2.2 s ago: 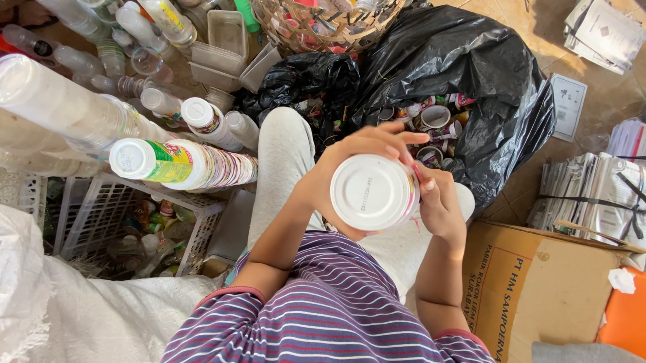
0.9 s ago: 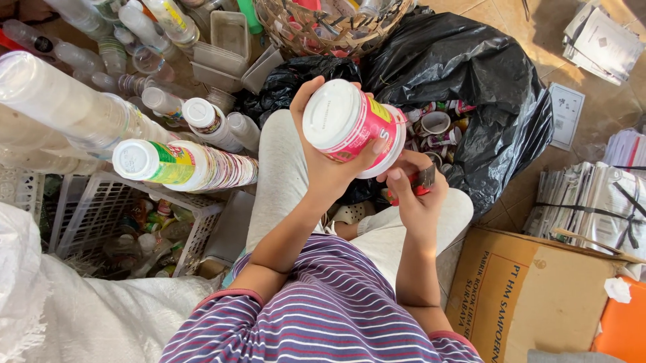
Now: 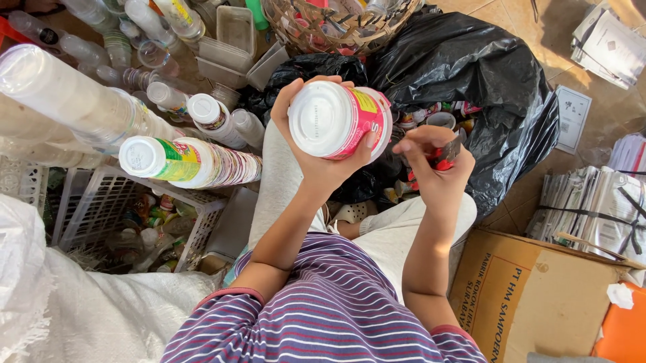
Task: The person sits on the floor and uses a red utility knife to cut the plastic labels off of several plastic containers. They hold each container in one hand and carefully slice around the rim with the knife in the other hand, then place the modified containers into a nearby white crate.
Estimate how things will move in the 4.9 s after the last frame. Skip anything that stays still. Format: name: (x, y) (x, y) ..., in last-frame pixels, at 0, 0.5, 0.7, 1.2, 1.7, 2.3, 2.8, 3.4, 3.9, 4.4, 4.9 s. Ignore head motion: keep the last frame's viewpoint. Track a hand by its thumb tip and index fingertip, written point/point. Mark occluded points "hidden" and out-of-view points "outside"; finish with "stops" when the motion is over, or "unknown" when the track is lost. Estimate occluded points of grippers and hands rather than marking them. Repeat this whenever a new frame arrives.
pink and white plastic cup: (341, 121) (348, 127) (350, 127) (345, 124) (351, 130) (360, 142) (343, 118) (355, 145) (354, 159) (368, 169) (367, 169)
red utility knife: (438, 161) (425, 156) (427, 158) (450, 133) (438, 153) (438, 128) (422, 136) (404, 173) (409, 179) (403, 174) (397, 170)
left hand: (378, 135)/(296, 84) (387, 141)/(307, 99) (387, 142)/(314, 94) (372, 148)/(308, 73) (381, 165)/(330, 89) (377, 181)/(334, 71) (367, 163)/(314, 76) (384, 192)/(318, 99) (389, 196)/(332, 108) (395, 205)/(348, 121) (387, 209)/(347, 117)
right hand: (404, 139)/(410, 132) (395, 134)/(393, 137) (393, 135)/(392, 142) (420, 106)/(424, 107) (396, 129)/(399, 126) (434, 95)/(418, 110) (419, 111)/(405, 97) (418, 177)/(382, 154) (422, 191)/(385, 169) (444, 186)/(397, 168) (444, 176)/(399, 174)

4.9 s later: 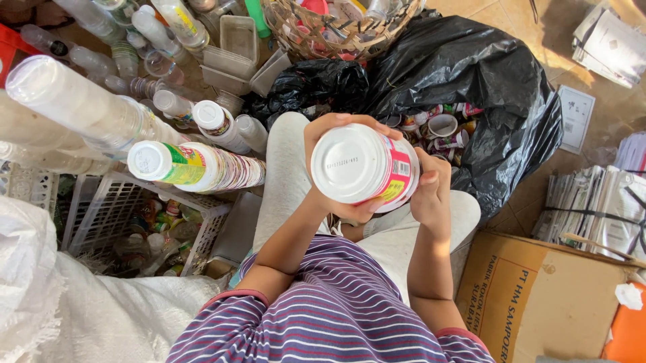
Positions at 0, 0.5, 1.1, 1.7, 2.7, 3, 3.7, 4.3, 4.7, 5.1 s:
pink and white plastic cup: (365, 166) (329, 145) (274, 70) (220, 108) (216, 111) stops
red utility knife: (396, 168) (389, 163) (303, 105) (235, 94) (330, 105) (363, 109) (455, 197) (437, 166) (414, 152) (430, 158)
tall stack of cups with green-labelled top cup: (198, 166) (198, 166) (198, 166) (195, 154) (197, 148) (211, 147) (224, 163) (209, 153) stops
left hand: (386, 205)/(344, 116) (356, 192)/(309, 105) (206, 134)/(175, 110) (163, 128)/(176, 156) (165, 108)/(170, 142) (181, 105)/(178, 131) (231, 123)/(227, 132) (379, 164)/(375, 168) (357, 168)/(350, 171) (346, 163)/(343, 165)
right hand: (442, 173)/(399, 173) (343, 189)/(365, 111) (277, 103)/(278, 76) (231, 122)/(213, 88) (240, 80)/(226, 48) (341, 96)/(342, 87) (476, 166)/(469, 163) (450, 136)/(446, 134) (422, 127)/(425, 126) (433, 129)/(434, 130)

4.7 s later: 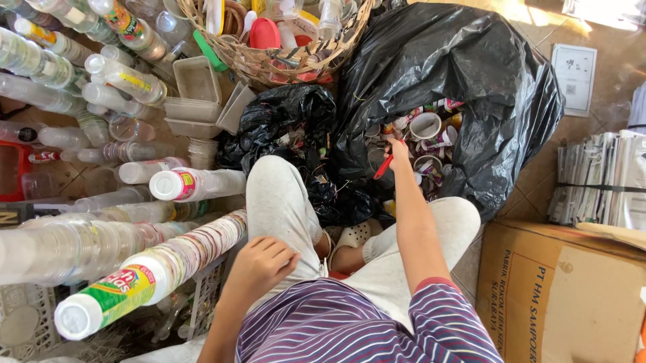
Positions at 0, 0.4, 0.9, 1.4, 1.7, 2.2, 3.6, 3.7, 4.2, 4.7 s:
red utility knife: (386, 164) (400, 174) (359, 249) (357, 263) (352, 255) (350, 246) (381, 274) (380, 274) (382, 261) (388, 266)
red Ale-Ale plastic cup: (392, 132) (395, 139) (340, 192) (321, 218) (320, 220) (314, 207) (303, 230) (302, 228) (298, 223) (294, 222)
left hand: (296, 254)/(288, 259) (286, 246)/(283, 250) (305, 174)/(319, 165) (300, 168)/(309, 173) (296, 170)/(304, 184) (280, 156)/(304, 166) (287, 214)/(289, 193) (285, 212)/(286, 190) (287, 204)/(284, 191) (278, 203)/(281, 191)
right hand: (388, 137)/(391, 135) (397, 143)/(398, 142) (357, 225)/(344, 219) (316, 253)/(343, 222) (314, 255)/(338, 223) (308, 239)/(338, 209) (329, 259)/(349, 260) (326, 258)/(346, 261) (327, 247)/(348, 247) (334, 253)/(355, 251)

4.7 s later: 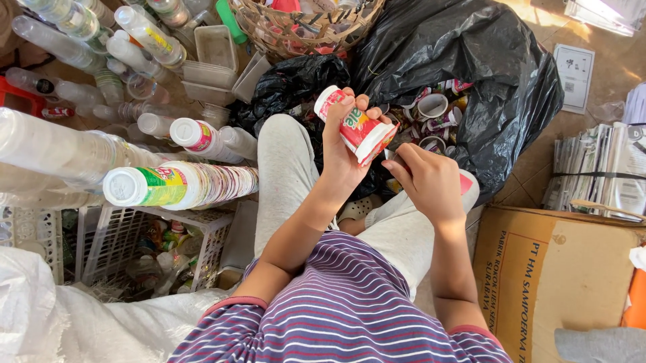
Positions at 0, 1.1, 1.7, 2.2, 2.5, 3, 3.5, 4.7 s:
red utility knife: (434, 172) (458, 179) (456, 177) (452, 171) (445, 165) (429, 177) (455, 144) (415, 139)
red Ale-Ale plastic cup: (354, 124) (364, 129) (366, 132) (363, 132) (361, 124) (357, 132) (325, 122) (352, 114)
left hand: (346, 100)/(346, 96) (354, 103)/(354, 102) (360, 109)/(358, 104) (354, 112)/(354, 104) (353, 105)/(351, 106) (352, 110)/(349, 108) (319, 100)/(313, 99) (341, 91)/(340, 69)
right hand: (385, 159)/(402, 163) (392, 166)/(415, 168) (390, 167)/(413, 170) (387, 163)/(409, 164) (383, 160)/(404, 160) (384, 168)/(397, 165) (441, 136)/(440, 144) (392, 127)/(396, 129)

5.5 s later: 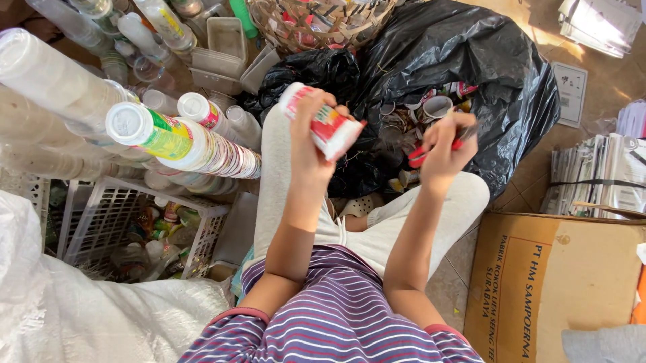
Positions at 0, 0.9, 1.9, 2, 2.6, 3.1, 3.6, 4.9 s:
red utility knife: (436, 147) (399, 155) (362, 165) (355, 166) (365, 175) (369, 170) (372, 166) (379, 141)
red Ale-Ale plastic cup: (322, 121) (329, 91) (326, 116) (327, 119) (312, 138) (331, 123) (323, 126) (330, 117)
left hand: (307, 86)/(321, 95) (310, 79)/(321, 65) (312, 100)/(317, 86) (315, 107)/(316, 86) (280, 124)/(289, 109) (272, 109)/(314, 80) (316, 112)/(304, 81) (317, 95)/(322, 94)
right hand: (443, 115)/(431, 126) (409, 108)/(390, 113) (349, 161)/(352, 173) (348, 167)/(352, 176) (366, 160)/(361, 186) (358, 165)/(348, 175) (349, 162)/(354, 161) (362, 142)/(367, 134)

